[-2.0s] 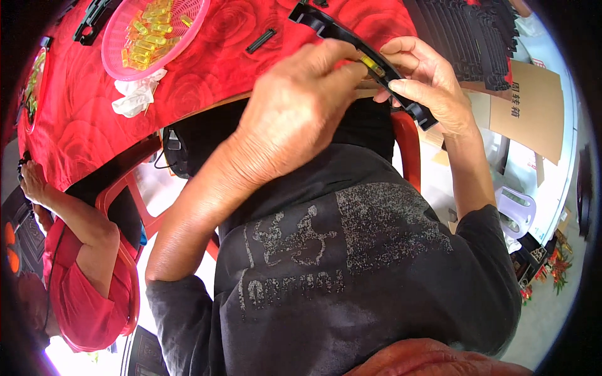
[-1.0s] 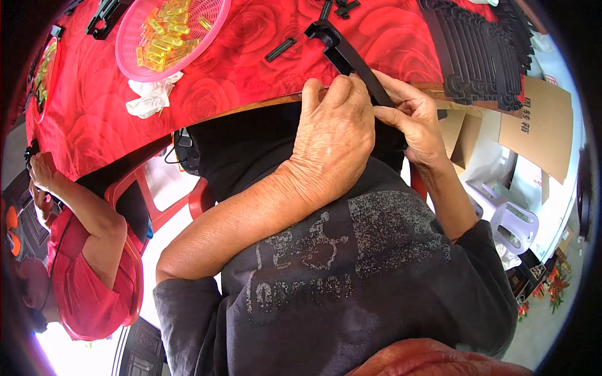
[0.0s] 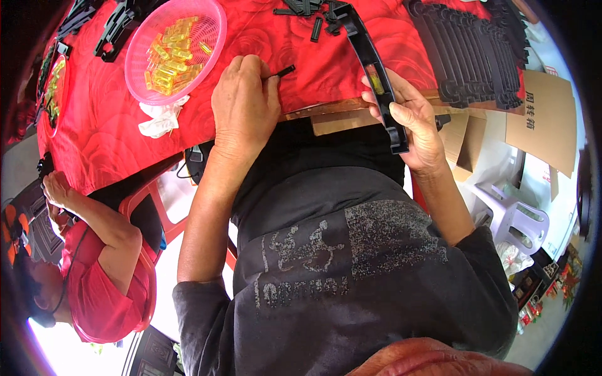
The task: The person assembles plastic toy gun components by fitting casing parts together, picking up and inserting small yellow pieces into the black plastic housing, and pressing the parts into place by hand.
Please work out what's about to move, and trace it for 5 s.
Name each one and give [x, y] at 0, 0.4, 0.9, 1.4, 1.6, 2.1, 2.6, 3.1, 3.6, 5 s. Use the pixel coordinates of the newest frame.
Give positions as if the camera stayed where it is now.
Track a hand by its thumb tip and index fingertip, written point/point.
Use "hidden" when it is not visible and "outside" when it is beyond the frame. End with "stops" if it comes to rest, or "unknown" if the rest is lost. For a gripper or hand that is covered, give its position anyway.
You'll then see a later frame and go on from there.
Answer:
long black plastic housing: [374, 75] [380, 76] [379, 78] [374, 79] [367, 84] [357, 90] [360, 96] [358, 94] [364, 92] [367, 85]
small translucent yellow piece: [375, 81] [378, 79] [378, 81] [376, 84] [370, 90] [366, 102] hidden hidden hidden [378, 94]
small black plastic strip: [281, 73] [292, 84] [291, 86] [319, 83] [338, 90] [350, 97] [360, 104] [359, 101] [362, 99] [360, 90]
left hand: [272, 78]/[263, 76] [285, 93]/[283, 88] [284, 93]/[277, 88] [302, 82]/[300, 79] [318, 89]/[321, 83] [334, 91]/[335, 86] [348, 97]/[345, 90] [348, 97]/[338, 86] [346, 91]/[334, 84] [336, 73]/[329, 74]
right hand: [390, 104]/[377, 70] [396, 104]/[375, 72] [392, 110]/[378, 74] [391, 113]/[381, 78] [394, 113]/[378, 78] [392, 105]/[367, 81] [388, 102]/[364, 82] [387, 100]/[366, 82] [397, 99]/[377, 81] [406, 100]/[383, 77]

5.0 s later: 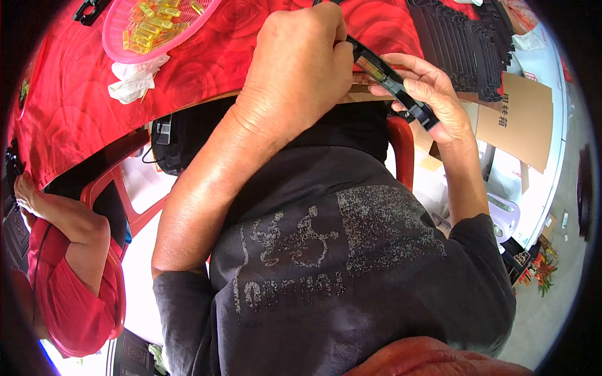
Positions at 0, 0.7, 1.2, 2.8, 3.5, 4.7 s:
long black plastic housing: [369, 60] [380, 53] [387, 66] [382, 73] [390, 71] [393, 63]
small black plastic strip: [367, 61] [380, 51] [386, 70] hidden hidden hidden
left hand: [342, 42]/[334, 42] [363, 43]/[356, 34] [380, 59]/[368, 54] [361, 61]/[360, 62] [371, 61]/[367, 60] [378, 65]/[371, 55]
right hand: [404, 79]/[380, 57] [416, 71]/[388, 50] [411, 75]/[384, 51] [388, 89]/[378, 49] [393, 83]/[385, 55] [387, 73]/[386, 51]

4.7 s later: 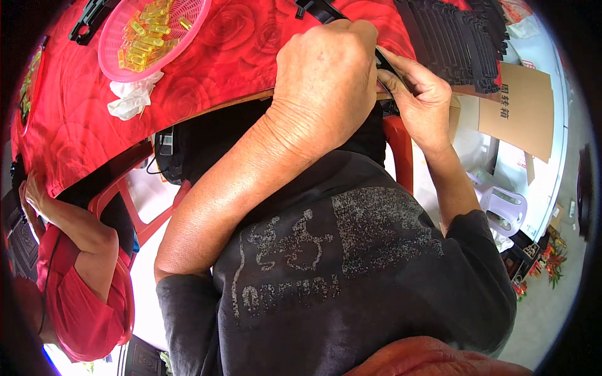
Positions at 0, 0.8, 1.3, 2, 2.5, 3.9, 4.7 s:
long black plastic housing: [382, 62] [386, 65] [380, 66] [381, 65] [384, 65] [389, 64] [381, 44]
left hand: [366, 65]/[357, 56] [364, 64]/[355, 52] [363, 61]/[348, 53] [366, 59]/[350, 58] [365, 57]/[351, 54] [367, 54]/[358, 50] [376, 55]/[345, 42]
right hand: [378, 73]/[374, 50] [378, 76]/[379, 52] [383, 81]/[378, 55] [385, 82]/[380, 55] [387, 81]/[382, 55] [382, 77]/[380, 51] [383, 67]/[384, 43]

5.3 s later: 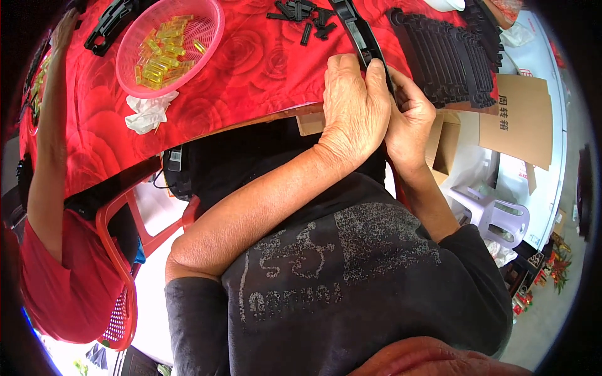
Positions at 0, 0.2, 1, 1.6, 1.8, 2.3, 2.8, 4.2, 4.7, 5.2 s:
long black plastic housing: [370, 53] [368, 52] [364, 50] [376, 69] [387, 89] [380, 105] [385, 113] [391, 114] [389, 114] [384, 117]
small black plastic strip: [367, 55] hidden hidden hidden hidden [379, 106] [384, 114] hidden hidden hidden
left hand: [379, 68]/[362, 76] [376, 65]/[361, 74] [361, 56]/[365, 74] [373, 74]/[360, 88] [379, 100]/[366, 110] [370, 115]/[369, 138] [380, 122]/[376, 144] [378, 122]/[376, 156] [374, 124]/[383, 142] [379, 122]/[374, 160]
right hand: [374, 85]/[378, 64] [373, 84]/[379, 63] [370, 85]/[379, 64] [430, 67]/[400, 41] [431, 47]/[381, 29] [443, 61]/[396, 46] [462, 75]/[404, 65] [446, 83]/[385, 48] [439, 82]/[382, 53] [436, 84]/[384, 58]

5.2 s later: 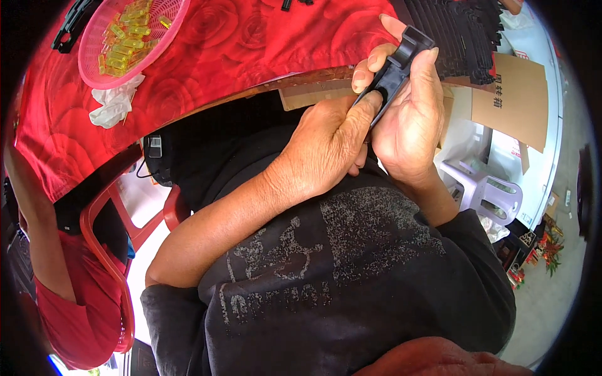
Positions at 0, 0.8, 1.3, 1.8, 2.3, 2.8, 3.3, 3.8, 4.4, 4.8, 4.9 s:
long black plastic housing: [382, 88] [372, 96] [361, 92] [363, 89] [342, 84] [342, 103] [347, 89] [362, 106] [366, 109] [364, 104] [363, 102]
small black plastic strip: hidden [368, 97] [359, 93] hidden hidden hidden [357, 92] [368, 108] [368, 113] [369, 106] [371, 105]
left hand: [376, 94]/[369, 136] [371, 109]/[374, 121] [356, 106]/[362, 118] [342, 69]/[350, 46] [332, 34]/[344, 23] [325, 85]/[330, 61] [322, 105]/[313, 90] [342, 123]/[333, 108] [345, 124]/[342, 111] [357, 114]/[349, 108] [357, 111]/[348, 107]
right hand: [444, 55]/[381, 23] [437, 43]/[378, 14] [396, 74]/[336, 74] [399, 61]/[344, 60] [373, 59]/[313, 84] [359, 70]/[336, 114] [457, 39]/[374, 49] [466, 45]/[440, 59] [450, 27]/[432, 60] [449, 20]/[425, 51] [448, 18]/[423, 49]

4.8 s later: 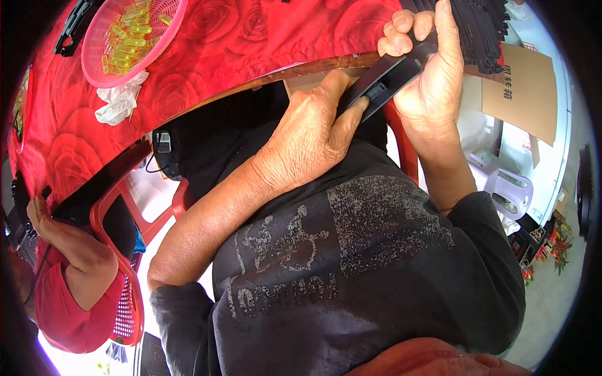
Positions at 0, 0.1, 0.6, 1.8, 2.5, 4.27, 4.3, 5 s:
long black plastic housing: [369, 92] [368, 90] [371, 83] [367, 75] [362, 71] [349, 99] [349, 99] [351, 93]
small black plastic strip: [374, 94] [376, 93] hidden hidden hidden [361, 96] stops
left hand: [362, 103]/[354, 98] [362, 99]/[353, 96] [370, 93]/[354, 93] [370, 91]/[351, 93] [367, 90]/[353, 88] [334, 117]/[336, 95] [335, 116]/[336, 95] [340, 108]/[337, 98]
right hand: [451, 5]/[429, 37] [450, 3]/[426, 35] outside/[415, 26] outside/[402, 21] outside/[392, 21] outside/[418, 22] outside/[418, 22] outside/[410, 23]

